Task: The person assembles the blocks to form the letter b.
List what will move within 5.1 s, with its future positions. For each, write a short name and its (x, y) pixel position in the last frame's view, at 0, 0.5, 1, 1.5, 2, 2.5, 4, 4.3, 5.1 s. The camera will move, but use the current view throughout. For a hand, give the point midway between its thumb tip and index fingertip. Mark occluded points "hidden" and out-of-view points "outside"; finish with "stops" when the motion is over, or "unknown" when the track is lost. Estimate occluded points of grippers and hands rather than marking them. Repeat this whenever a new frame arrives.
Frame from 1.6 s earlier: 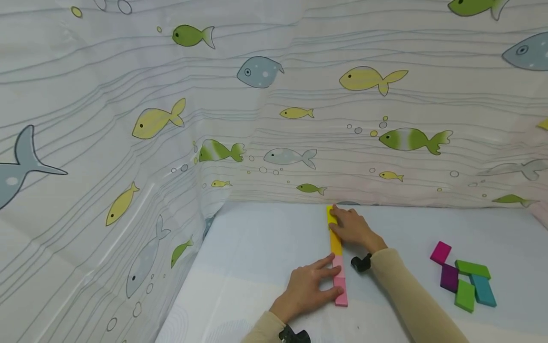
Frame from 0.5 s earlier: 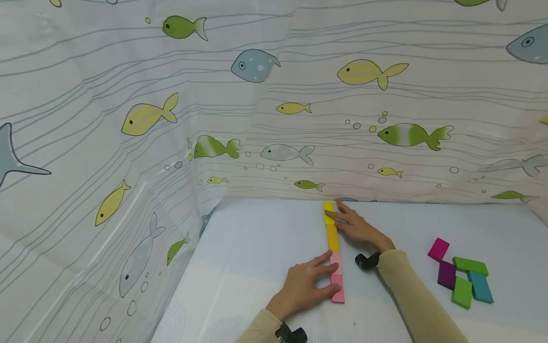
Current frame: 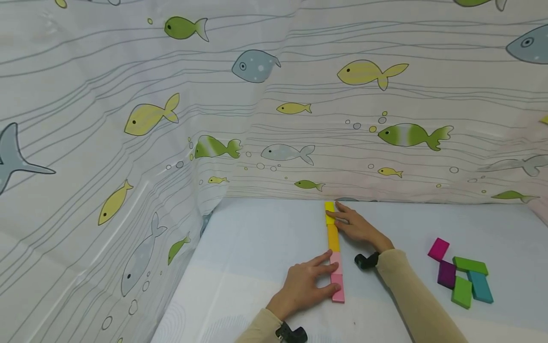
right hand: (327, 219) (326, 217) (325, 216) (326, 216) (332, 216) (333, 217) (327, 209) (330, 207) (383, 225)

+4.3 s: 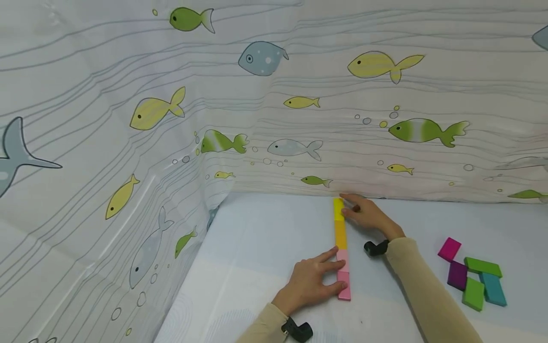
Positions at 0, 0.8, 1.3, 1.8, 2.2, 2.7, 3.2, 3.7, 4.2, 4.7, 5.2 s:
magenta block: (450, 250) (450, 250) (448, 257) (454, 262) (452, 257) (440, 250) (433, 247) (417, 243) (400, 238) (387, 235) (373, 237)
right hand: (337, 204) (392, 224) (426, 255) (446, 265) (445, 260) (439, 255) (431, 251) (414, 247) (397, 241) (384, 238) (369, 239)

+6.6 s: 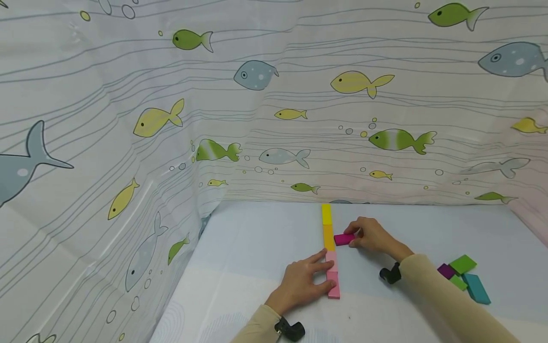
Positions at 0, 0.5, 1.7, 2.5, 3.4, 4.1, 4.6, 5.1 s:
purple block: (446, 271) (446, 271) (446, 271) (446, 271) (449, 275) (426, 268) (411, 259) (396, 251)
right hand: (342, 241) (342, 241) (367, 249) (421, 265) (435, 283) (424, 271) (410, 266) (395, 260)

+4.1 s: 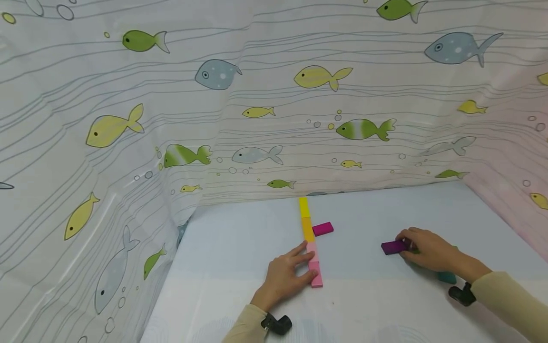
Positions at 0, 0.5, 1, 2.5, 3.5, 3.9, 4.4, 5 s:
purple block: (394, 247) (381, 241) (368, 235) (352, 229) (342, 228) stops
right hand: (395, 251) (382, 247) (369, 243) (349, 236) (341, 233) (340, 233) (346, 233) (389, 242)

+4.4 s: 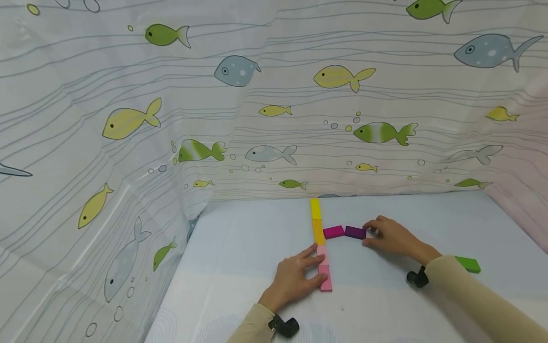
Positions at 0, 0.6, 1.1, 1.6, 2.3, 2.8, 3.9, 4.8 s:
green block: (434, 271) (434, 271) (434, 271) (440, 269) (432, 266) (411, 259) (379, 248) (378, 246)
right hand: (359, 238) (404, 250) (419, 259) (430, 271) (429, 271) (404, 264) (369, 250) (368, 248)

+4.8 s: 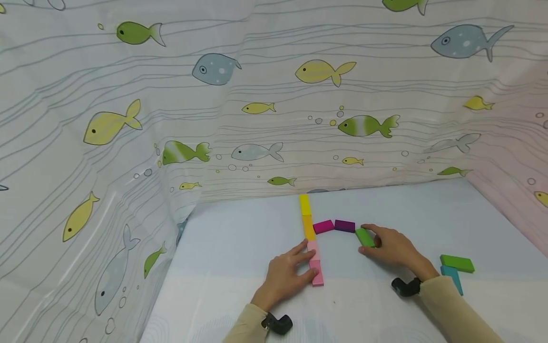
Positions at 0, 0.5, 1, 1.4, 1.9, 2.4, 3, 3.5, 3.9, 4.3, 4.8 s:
green block: (457, 263) (457, 263) (457, 263) (457, 263) (457, 263) (457, 263) (457, 263) (457, 263) (457, 263) (459, 264) (447, 259)
right hand: (356, 241) (357, 241) (357, 242) (357, 242) (358, 242) (361, 240) (404, 225) (429, 245) (436, 247) (448, 256) (440, 257)

